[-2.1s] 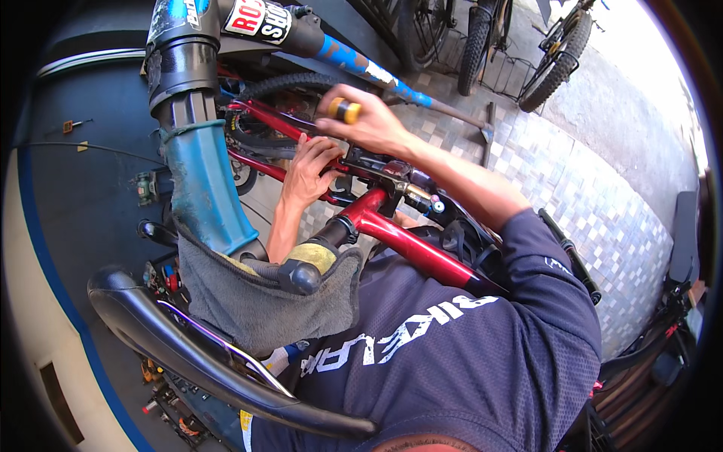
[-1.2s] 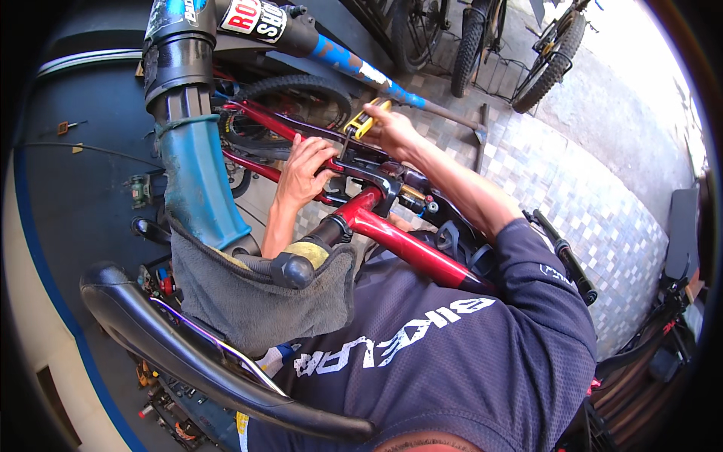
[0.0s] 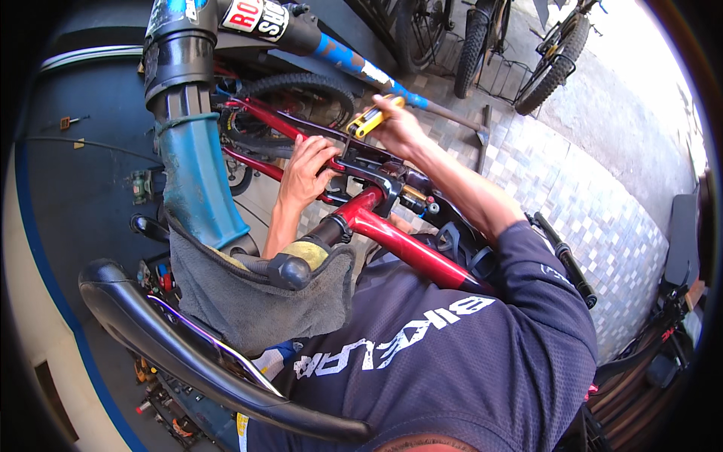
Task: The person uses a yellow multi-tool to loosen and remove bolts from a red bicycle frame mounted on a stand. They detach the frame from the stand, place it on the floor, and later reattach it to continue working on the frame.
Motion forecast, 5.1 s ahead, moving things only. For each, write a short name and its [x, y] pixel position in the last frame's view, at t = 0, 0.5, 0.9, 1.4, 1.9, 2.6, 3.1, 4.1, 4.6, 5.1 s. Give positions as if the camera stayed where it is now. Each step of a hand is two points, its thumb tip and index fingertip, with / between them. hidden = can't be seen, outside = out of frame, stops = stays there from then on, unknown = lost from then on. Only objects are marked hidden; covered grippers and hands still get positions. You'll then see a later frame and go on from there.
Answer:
yellow folding multi-tool: [373, 119] [379, 117] [302, 107] [357, 119] [363, 118] [369, 133] [357, 140] stops
left hand: [334, 174]/[335, 153] [334, 176]/[334, 154] [336, 174]/[335, 152] [336, 171]/[336, 149] [335, 174]/[336, 148] [338, 167]/[326, 134] [335, 173]/[319, 147] [344, 179]/[329, 172] stops
right hand: [376, 97]/[373, 101] [362, 113]/[366, 105] [293, 132]/[299, 112] [352, 96]/[355, 97] [371, 83]/[372, 87] [347, 148]/[367, 153] [345, 159]/[348, 153] stops

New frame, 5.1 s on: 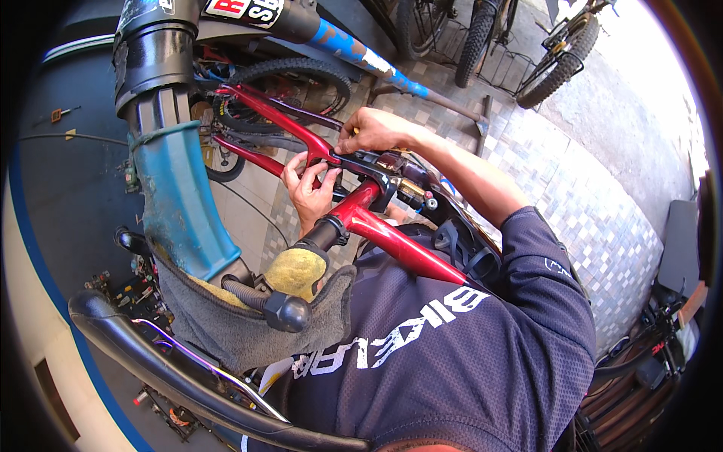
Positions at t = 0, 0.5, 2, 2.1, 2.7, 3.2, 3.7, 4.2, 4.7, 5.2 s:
yellow folding multi-tool: [355, 131] [349, 133] [357, 135] [361, 132] [369, 133] [370, 132] [370, 130] [376, 125] [462, 82] [400, 172]
left hand: [336, 172]/[325, 167] [336, 173]/[324, 165] [338, 172]/[319, 168] [338, 172]/[320, 166] [338, 172]/[321, 164] [339, 173]/[322, 165] [335, 177]/[326, 166] [335, 173]/[327, 168] [273, 165]/[284, 165] [312, 174]/[317, 190]
right hand: [338, 153]/[345, 146] [336, 155]/[342, 146] [342, 152]/[345, 147] [344, 148]/[347, 144] [352, 148]/[352, 146] [350, 145]/[353, 143] [352, 143]/[353, 143] [356, 140]/[359, 137] [445, 98]/[442, 74] [470, 338]/[493, 336]

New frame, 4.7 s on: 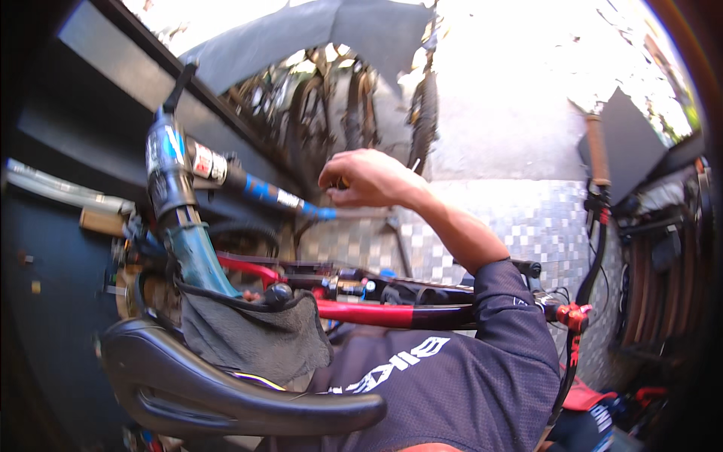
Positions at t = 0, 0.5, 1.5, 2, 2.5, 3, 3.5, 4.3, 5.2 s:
yellow folding multi-tool: [341, 183] [329, 258] [314, 375] [299, 366] [272, 346] [274, 353] [282, 355] [297, 347] [306, 328]
left hand: [238, 306]/[247, 304] [272, 301]/[280, 313] [296, 339]/[317, 365] [263, 321]/[281, 334] [260, 326]/[265, 322] [263, 336]/[263, 333] [275, 332]/[283, 329] [289, 294]/[304, 283] [289, 301]/[301, 288]
right hand: [335, 197]/[328, 185] [423, 316]/[436, 303] [331, 367]/[338, 366] [302, 370]/[310, 356] [263, 343]/[282, 332] [265, 348]/[278, 340] [273, 341]/[276, 337] [295, 336]/[301, 318] [291, 330]/[318, 321]

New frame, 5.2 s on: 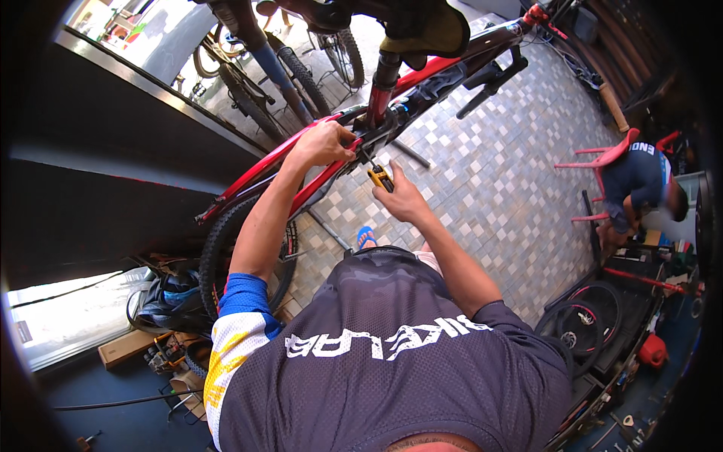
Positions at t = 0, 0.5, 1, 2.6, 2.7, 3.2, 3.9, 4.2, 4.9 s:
yellow folding multi-tool: [383, 181] [388, 177] [388, 179] [385, 183] [385, 182] [389, 177] [384, 178] [382, 177] [397, 188]
right hand: [373, 191]/[388, 169] [377, 190]/[388, 185] [390, 195]/[398, 175] [384, 196]/[396, 179] [379, 194]/[388, 186] [384, 188]/[398, 174] [387, 192]/[398, 180] [381, 190]/[395, 180] [377, 177]/[386, 182]

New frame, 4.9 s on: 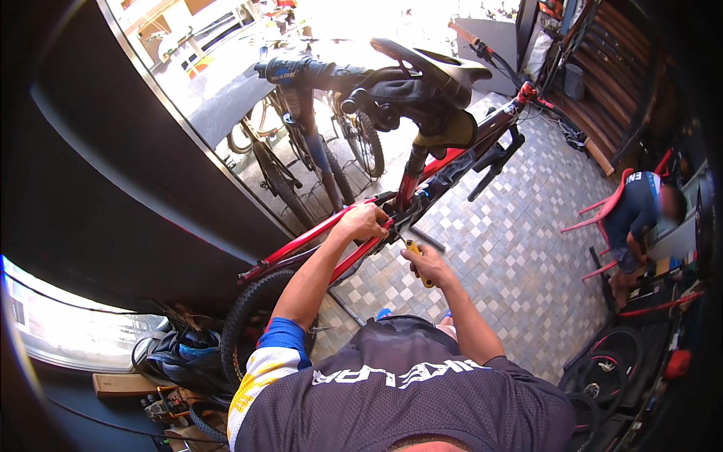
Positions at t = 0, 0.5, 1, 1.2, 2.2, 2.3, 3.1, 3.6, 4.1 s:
yellow folding multi-tool: [419, 263] [413, 262] [411, 253] [411, 252] [406, 254] [405, 255] [402, 252] [411, 266] [407, 245]
left hand: [384, 236]/[383, 227] [382, 236]/[386, 222] [384, 235]/[384, 225] [382, 235]/[383, 225] [384, 236]/[382, 224] [383, 235]/[383, 223] [374, 219]/[382, 213] stops
right hand: [402, 254]/[409, 259] [405, 264]/[415, 258] [406, 263]/[416, 259] [412, 264]/[422, 253] [405, 263]/[408, 242] [402, 261]/[402, 235] [397, 256]/[397, 229] [398, 261]/[398, 251] [407, 252]/[413, 241]

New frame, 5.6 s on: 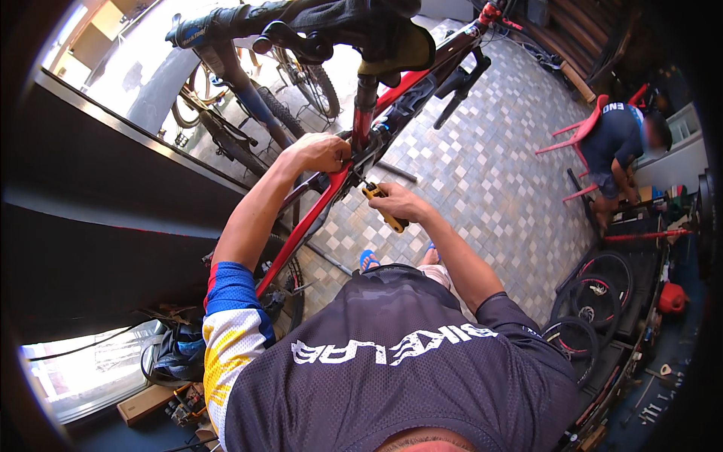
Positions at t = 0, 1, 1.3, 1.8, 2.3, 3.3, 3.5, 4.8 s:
yellow folding multi-tool: [384, 207] [385, 203] [385, 208] [385, 199] [388, 204] [379, 194] [378, 192] [377, 214]
right hand: [369, 203]/[375, 203] [376, 206]/[383, 197] [367, 206]/[373, 206] [374, 204]/[386, 193] [371, 203]/[378, 197] [377, 202]/[382, 189] [374, 200]/[384, 186] [369, 183]/[365, 177]

